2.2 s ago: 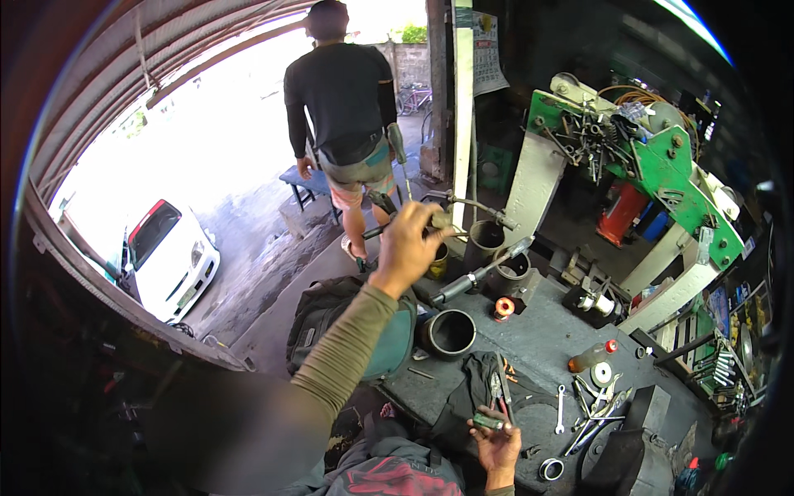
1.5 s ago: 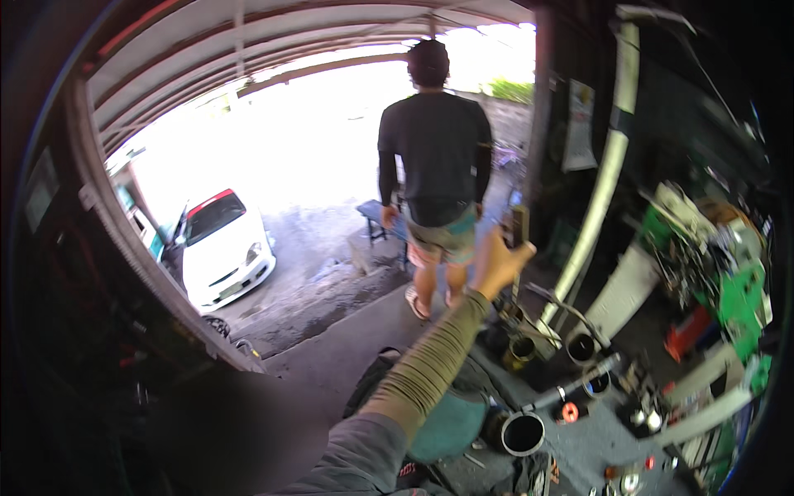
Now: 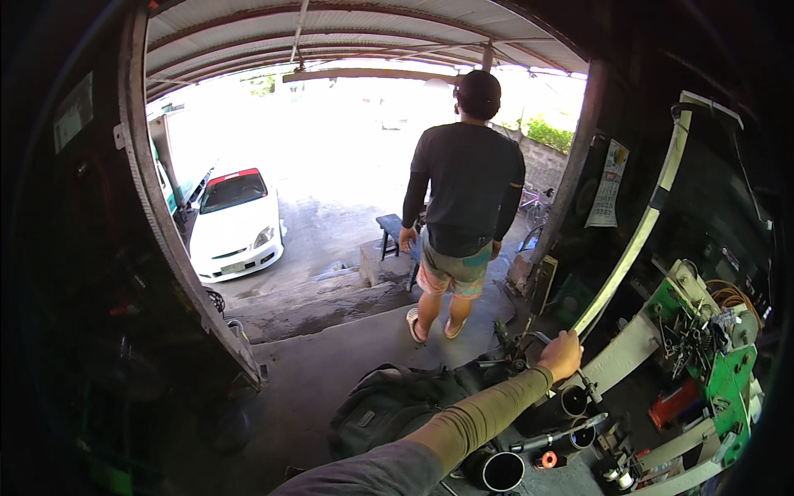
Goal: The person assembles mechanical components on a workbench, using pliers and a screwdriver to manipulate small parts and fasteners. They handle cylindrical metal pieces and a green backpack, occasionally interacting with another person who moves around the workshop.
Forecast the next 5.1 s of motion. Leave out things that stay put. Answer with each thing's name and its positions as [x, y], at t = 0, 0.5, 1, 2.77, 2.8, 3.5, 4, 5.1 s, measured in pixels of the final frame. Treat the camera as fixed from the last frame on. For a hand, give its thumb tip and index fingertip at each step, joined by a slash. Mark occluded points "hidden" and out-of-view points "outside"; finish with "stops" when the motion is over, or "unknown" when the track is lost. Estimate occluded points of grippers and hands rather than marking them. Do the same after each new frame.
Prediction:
left hand: [579, 351]/[571, 338] [562, 349]/[559, 342] [561, 346]/[559, 341] [555, 339]/[548, 332] stops
right hand: outside outside outside [596, 403]/[603, 419] [594, 400]/[601, 417] [597, 402]/[604, 415] [609, 400]/[614, 415] [594, 402]/[602, 415]

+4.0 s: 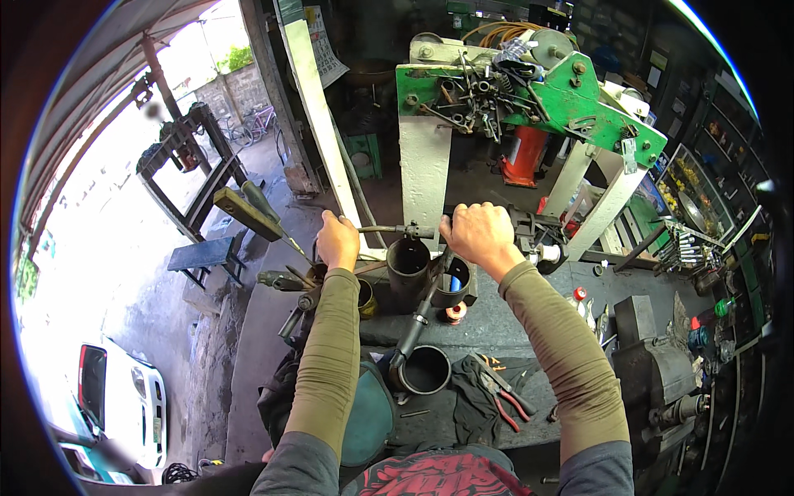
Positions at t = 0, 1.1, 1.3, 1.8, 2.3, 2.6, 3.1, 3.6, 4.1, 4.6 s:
plastic bottle with red cap: [574, 300] [574, 300] [574, 300] [574, 300] [568, 307] [574, 320] [549, 397] [338, 410] [356, 314] [358, 301]
left hand: [342, 218]/[332, 219] [343, 218]/[334, 218] [344, 217]/[334, 219] [347, 217]/[338, 217] [337, 213]/[330, 224] [340, 219]/[320, 219] [372, 310]/[363, 296] [375, 412]/[350, 390] [369, 322]/[350, 306] [369, 313]/[349, 300]
right hand: [444, 223]/[467, 228] [433, 236]/[455, 237] [439, 222]/[458, 232] [480, 380]/[492, 381] [551, 309]/[579, 300] [554, 321]/[577, 311] [537, 404]/[550, 382] [378, 452]/[379, 384] [478, 422]/[480, 397] [466, 393]/[465, 375]

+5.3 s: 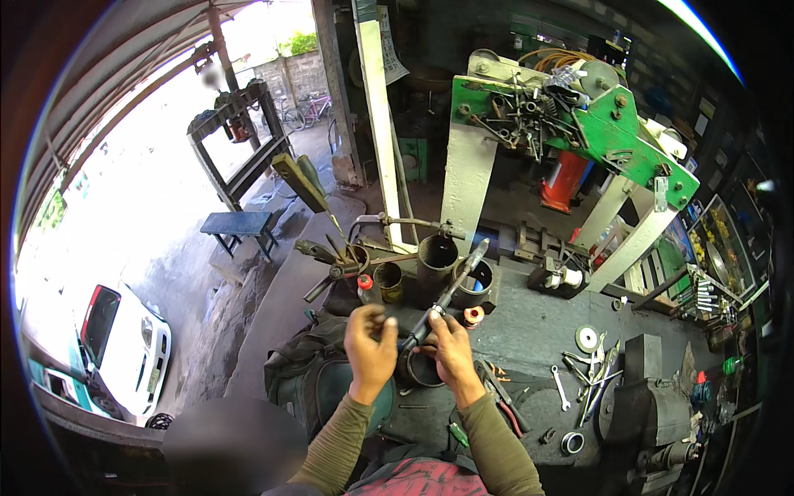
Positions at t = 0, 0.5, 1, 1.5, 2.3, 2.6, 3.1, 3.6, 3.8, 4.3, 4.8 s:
plastic bottle with red cap: [367, 294] [367, 294] [367, 294] [367, 294] [367, 294] [364, 296] [307, 339] [262, 365] [274, 352] [360, 321] [398, 284]
yellow tin can: [388, 281] [388, 281] [388, 281] [388, 281] [388, 281] [388, 281] [388, 281] [384, 280] [384, 291] [502, 357] [542, 327]
large soldering iron with dark handle: [444, 299] [458, 292] stops
left hand: [392, 321]/[382, 311] [395, 214]/[389, 203] [384, 216]/[379, 211] [382, 214]/[377, 211] [382, 320]/[355, 304] [384, 304]/[363, 289] [335, 356]/[312, 327] [285, 375]/[260, 353] [291, 364]/[267, 340] [371, 332]/[362, 313] [407, 294]/[391, 277]
right hand: [433, 313]/[427, 316] [448, 304]/[441, 311] [458, 358]/[440, 360] [470, 382]/[453, 384] [474, 360]/[469, 359] [399, 387]/[393, 381] [379, 313]/[407, 301] [373, 291]/[401, 288] [366, 299]/[391, 302] [449, 385]/[506, 334] [521, 333]/[548, 329]

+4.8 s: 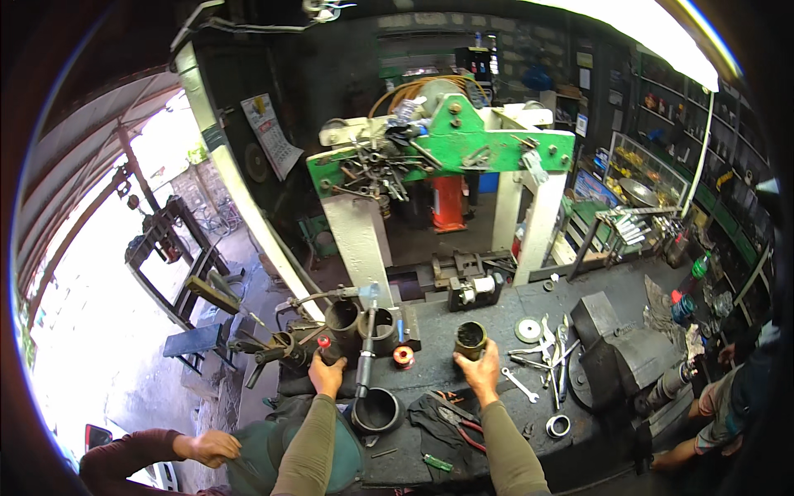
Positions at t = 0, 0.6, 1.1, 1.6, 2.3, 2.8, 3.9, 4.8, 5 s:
thin flat metal blade: hidden hidden hidden hidden [483, 168] hidden [482, 339] [708, 383] [693, 370]
left hand: [344, 359]/[325, 349] [321, 366]/[307, 360] [353, 425]/[325, 410] outside outside outside outside [585, 444]/[575, 434] [650, 415]/[647, 397]
right hand: [455, 354]/[481, 340] [491, 430]/[500, 412] [520, 483]/[521, 472] [498, 273]/[492, 274] [495, 163]/[498, 167] [539, 326]/[538, 330] [497, 329]/[501, 327] [724, 381]/[719, 377] [707, 364]/[702, 360]

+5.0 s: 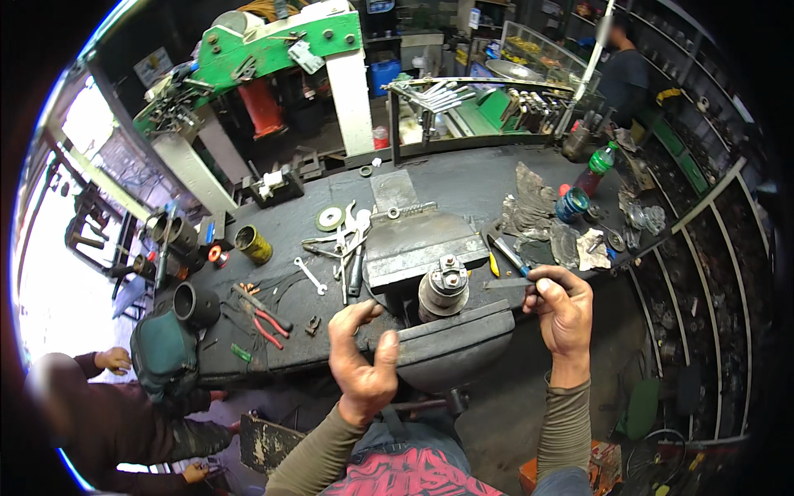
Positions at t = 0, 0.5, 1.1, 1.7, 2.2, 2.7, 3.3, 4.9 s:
thin flat metal blade: [509, 284] [488, 269] [495, 276] [505, 275] [485, 301] [459, 298] [439, 291] [444, 303]
left hand: [390, 334]/[368, 305] [413, 327]/[395, 302] [419, 325]/[400, 302] [417, 326]/[399, 302] [419, 328]/[403, 303] [393, 334]/[383, 307] [349, 333]/[346, 314] [324, 330]/[324, 317]
right hand: [542, 282]/[533, 273] [520, 266]/[510, 260] [529, 272]/[522, 266] [538, 266]/[529, 262] [511, 319]/[513, 301] [473, 323]/[475, 307] [430, 332]/[429, 313] [451, 325]/[454, 316]

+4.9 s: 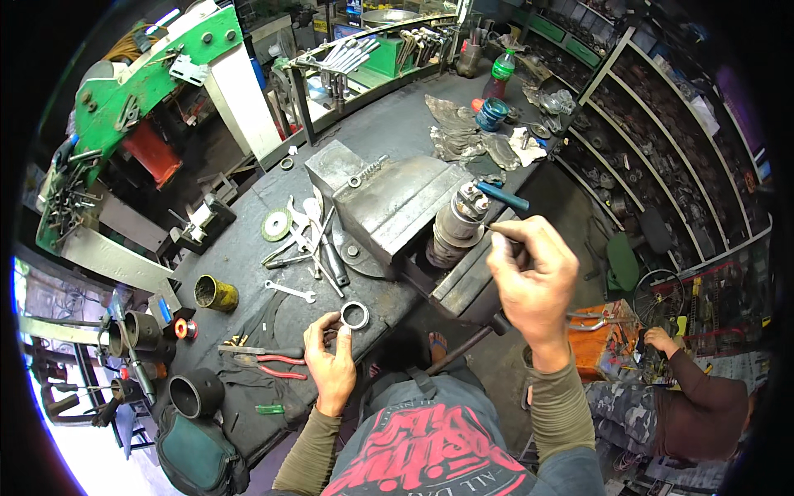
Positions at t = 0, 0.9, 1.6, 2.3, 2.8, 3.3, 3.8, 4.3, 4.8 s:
thin flat metal blade: [484, 226] [487, 186] [479, 194] [511, 187] [496, 183] [498, 180] [500, 176] [502, 172] [494, 180]
left hand: [346, 329]/[337, 316] [366, 325]/[356, 313] [375, 317]/[364, 306] [432, 273]/[413, 253] [438, 264]/[423, 241] [444, 248]/[423, 228] [430, 253]/[411, 234] [427, 261]/[412, 244] unknown
right hand: [499, 242]/[502, 231] [503, 180]/[504, 180] [497, 179]/[498, 175] [533, 173]/[530, 175] [516, 167]/[512, 166] [517, 144]/[510, 145] [505, 143]/[496, 139] [512, 148]/[509, 152] [502, 155]/[499, 158]

